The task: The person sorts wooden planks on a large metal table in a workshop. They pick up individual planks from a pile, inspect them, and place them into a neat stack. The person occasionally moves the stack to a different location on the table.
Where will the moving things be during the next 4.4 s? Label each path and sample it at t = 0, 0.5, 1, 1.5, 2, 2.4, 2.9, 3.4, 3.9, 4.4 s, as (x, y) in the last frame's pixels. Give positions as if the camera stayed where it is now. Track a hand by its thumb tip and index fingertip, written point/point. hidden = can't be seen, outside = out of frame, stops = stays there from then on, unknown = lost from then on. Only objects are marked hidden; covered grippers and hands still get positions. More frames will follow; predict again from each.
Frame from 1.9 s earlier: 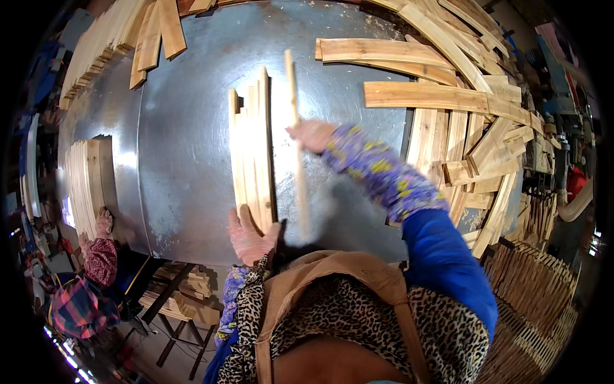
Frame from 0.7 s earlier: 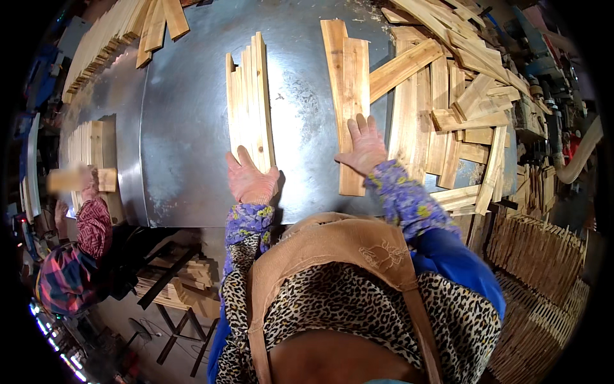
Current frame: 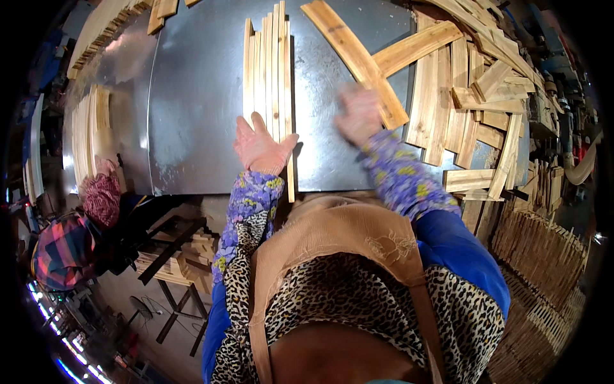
stack of wooden planks on edge: (266, 77) (266, 77) (266, 77) (266, 77) (266, 77) (285, 85) (236, 0) (247, 106) (238, 105) (221, 103)
orange-brown wooden plank: (357, 62) (298, 113) (296, 107) (296, 107) hidden hidden hidden hidden hidden hidden
knotty wooden plank: (414, 47) (414, 47) (406, 47) (309, 83) (309, 83) hidden hidden hidden hidden hidden
pair of wooden planks: hidden hidden outside outside (349, 7) (295, 68) hidden hidden hidden hidden
left hand: (295, 138)/(254, 113) (281, 115)/(248, 106) (298, 136)/(259, 107) (306, 129)/(258, 106) (303, 126)/(260, 104) (263, 83)/(248, 81) (179, 6)/outside (212, 123)/(206, 100) (229, 131)/(206, 126) (271, 146)/(239, 127)
right hand: (343, 117)/(347, 90) (297, 163)/(307, 151) (395, 54)/(384, 34) (316, 47)/(320, 39) (357, 28)/(358, 27) (293, 78)/(305, 64) outside (287, 120)/(289, 112) (272, 128)/(275, 118) (366, 29)/(388, 9)

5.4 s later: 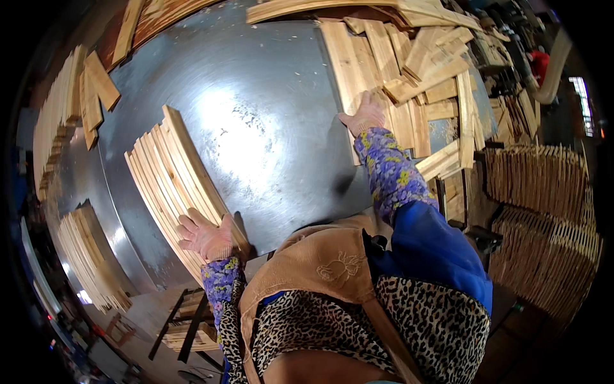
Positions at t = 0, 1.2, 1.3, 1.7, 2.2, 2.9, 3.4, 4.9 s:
light brown wooden plank: (345, 82) (266, 139) (253, 128) (202, 158) (205, 160) hidden hidden hidden
orange-brown wooden plank: hidden (226, 31) (226, 31) (214, 37) (247, 99) (192, 124) (171, 102) hidden
knotty wooden plank: hidden outside outside outside (269, 21) (231, 57) hidden hidden
light brown wooden plank: hidden hidden hidden hidden (308, 15) (308, 15) (308, 15) (214, 35)
left hand: (229, 216)/(191, 207) (273, 174)/(261, 175) (261, 187)/(247, 184) (240, 201)/(212, 185) (257, 140)/(265, 135) (201, 155)/(222, 129) (183, 131)/(223, 95) (237, 165)/(222, 162)
right hand: (337, 117)/(355, 95) (300, 193)/(291, 183) (292, 145)/(286, 132) (270, 52)/(274, 33) (289, 67)/(305, 62) (260, 88)/(266, 77) (241, 158)/(239, 158) (240, 43)/(243, 31)

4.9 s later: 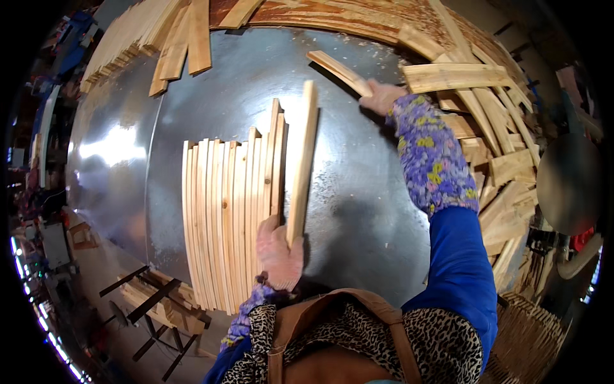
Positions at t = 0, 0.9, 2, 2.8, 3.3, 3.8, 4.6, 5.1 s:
light brown wooden plank: (343, 75) (295, 179) hidden hidden hidden hidden hidden hidden
wide knotty wooden plank: (456, 77) (450, 79) (305, 196) (295, 203) (229, 214) (227, 221) stops
pale wooden plank: hidden hidden (424, 143) (336, 211) (289, 211) (289, 211) hidden hidden
pale wooden plank: hidden hidden (461, 95) (461, 95) (461, 95) (428, 136) (290, 211) (318, 175)
light brown wooden plank: hidden hidden hidden (403, 210) (403, 210) (403, 210) (317, 230) (322, 260)
pale wooden plank: hidden hidden hidden hidden hidden (484, 189) (484, 189) (380, 141)
left hand: (296, 235)/(283, 222) (307, 248)/(287, 228) (294, 233)/(274, 228) (273, 251)/(275, 235) (217, 256)/(204, 243) (343, 216)/(328, 193) (273, 232)/(305, 228) (314, 244)/(299, 235)
right hand: (362, 102)/(370, 87) (430, 84)/(424, 81) (308, 244)/(304, 242) (319, 241)/(334, 223) (413, 140)/(432, 129) (420, 178)/(417, 169) (306, 213)/(318, 192) (396, 188)/(414, 169)

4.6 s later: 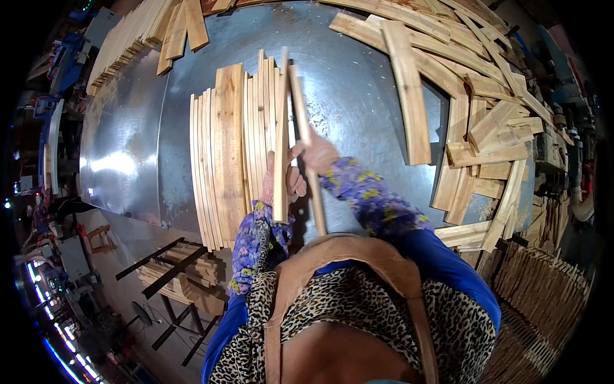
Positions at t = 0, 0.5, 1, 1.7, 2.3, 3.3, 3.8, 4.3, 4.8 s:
pale wooden plank: (281, 134) (302, 100) hidden hidden hidden hidden hidden hidden hidden
light brown wooden plank: (307, 144) (309, 153) (309, 153) (294, 143) hidden hidden hidden hidden hidden
pale wooden plank: (409, 91) (354, 68) (314, 131) (287, 116) hidden hidden hidden hidden hidden
long grained wooden plank: hidden (386, 34) (386, 34) (346, 31) (318, 31) (361, 60) (361, 60) (321, 54) (341, 130)
tan wooden plank: hidden hidden hidden hidden hidden (383, 24) (383, 24) (394, 24) (362, 100)
left hand: (267, 152)/(297, 149) (308, 162)/(294, 160) (292, 173)/(278, 158) (299, 169)/(280, 147) (306, 171)/(299, 146) (320, 168)/(296, 141) (348, 118)/(336, 89) (316, 95)/(309, 105) (347, 175)/(347, 171)
right hand: (299, 143)/(309, 127) (380, 111)/(393, 93) (320, 164)/(314, 168) (318, 124)/(314, 130) (315, 35)/(297, 23) (310, 132)/(312, 116) (417, 82)/(425, 54) (419, 75)/(415, 67) (368, 167)/(369, 152)

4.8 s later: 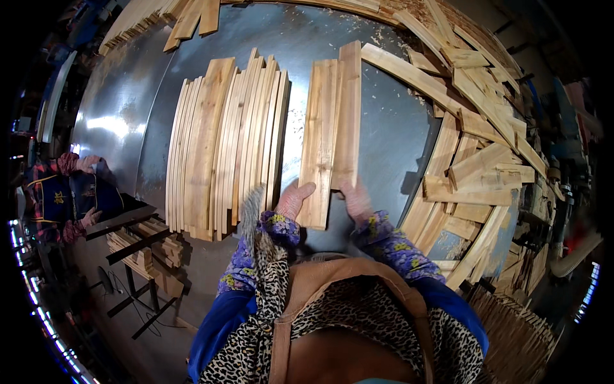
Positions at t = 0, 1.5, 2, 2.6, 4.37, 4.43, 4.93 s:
tan wooden plank: (347, 115) (400, 200) (271, 160) (259, 146) (253, 144) stops
pale wooden plank: hidden (483, 178) (479, 191) (461, 295) hidden hidden hidden
golden wooden plank: hidden hidden hidden (474, 208) (461, 207) (460, 205) (406, 171)
pale wooden plank: hidden (484, 237) (484, 237) (484, 237) (493, 203) (493, 198) (506, 199)
left hand: (313, 184)/(317, 181) (366, 222)/(355, 213) (268, 201)/(259, 191) (254, 196)/(240, 175) (409, 208)/(424, 184) (408, 210)/(425, 187) (316, 201)/(320, 184)
right hand: (337, 181)/(343, 168) (458, 190)/(455, 190) (491, 199)/(487, 188) (454, 301)/(454, 290) (470, 237)/(495, 224) (472, 234)/(495, 222) (482, 232)/(502, 220)

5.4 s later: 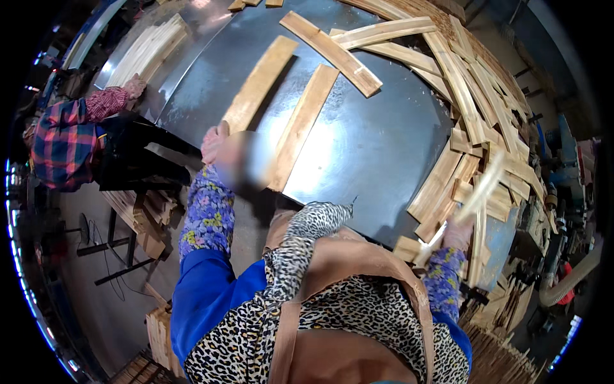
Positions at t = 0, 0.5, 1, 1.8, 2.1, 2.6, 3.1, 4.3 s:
tan wooden plank: (302, 125) (300, 110) (261, 84) (327, 99) (311, 77) (302, 59) (288, 50) (265, 66)
golden wooden plank: (257, 88) (244, 67) stops
pale wooden plank: (480, 190) (355, 139) (339, 46) hidden hidden hidden hidden hidden
tan wooden plank: (332, 53) (332, 53) (332, 53) (322, 75) (304, 61) (301, 59) (276, 56) (261, 75)
light brown wooden plank: (384, 33) (384, 33) (384, 33) (384, 33) (384, 33) (376, 34) (295, 36) (272, 55)
golden wooden plank: hidden hidden hidden (390, 44) (390, 44) (390, 44) (347, 34) (333, 37)
wide tan wooden plank: hidden hidden hidden hidden hidden (426, 78) (426, 78) (387, 61)
left hand: (241, 144)/(225, 127) (289, 160)/(282, 135) (252, 126)/(267, 117) (301, 87)/(306, 93) (287, 93)/(290, 93) (282, 116)/(273, 97) (281, 114)/(268, 95) (247, 138)/(245, 116)
right hand: (450, 215)/(471, 213) (336, 147)/(352, 137) (351, 81)/(363, 58) (327, 99)/(319, 104) (313, 90)/(308, 90) (357, 56)/(366, 59) (371, 56)/(373, 59) (388, 55)/(391, 63)

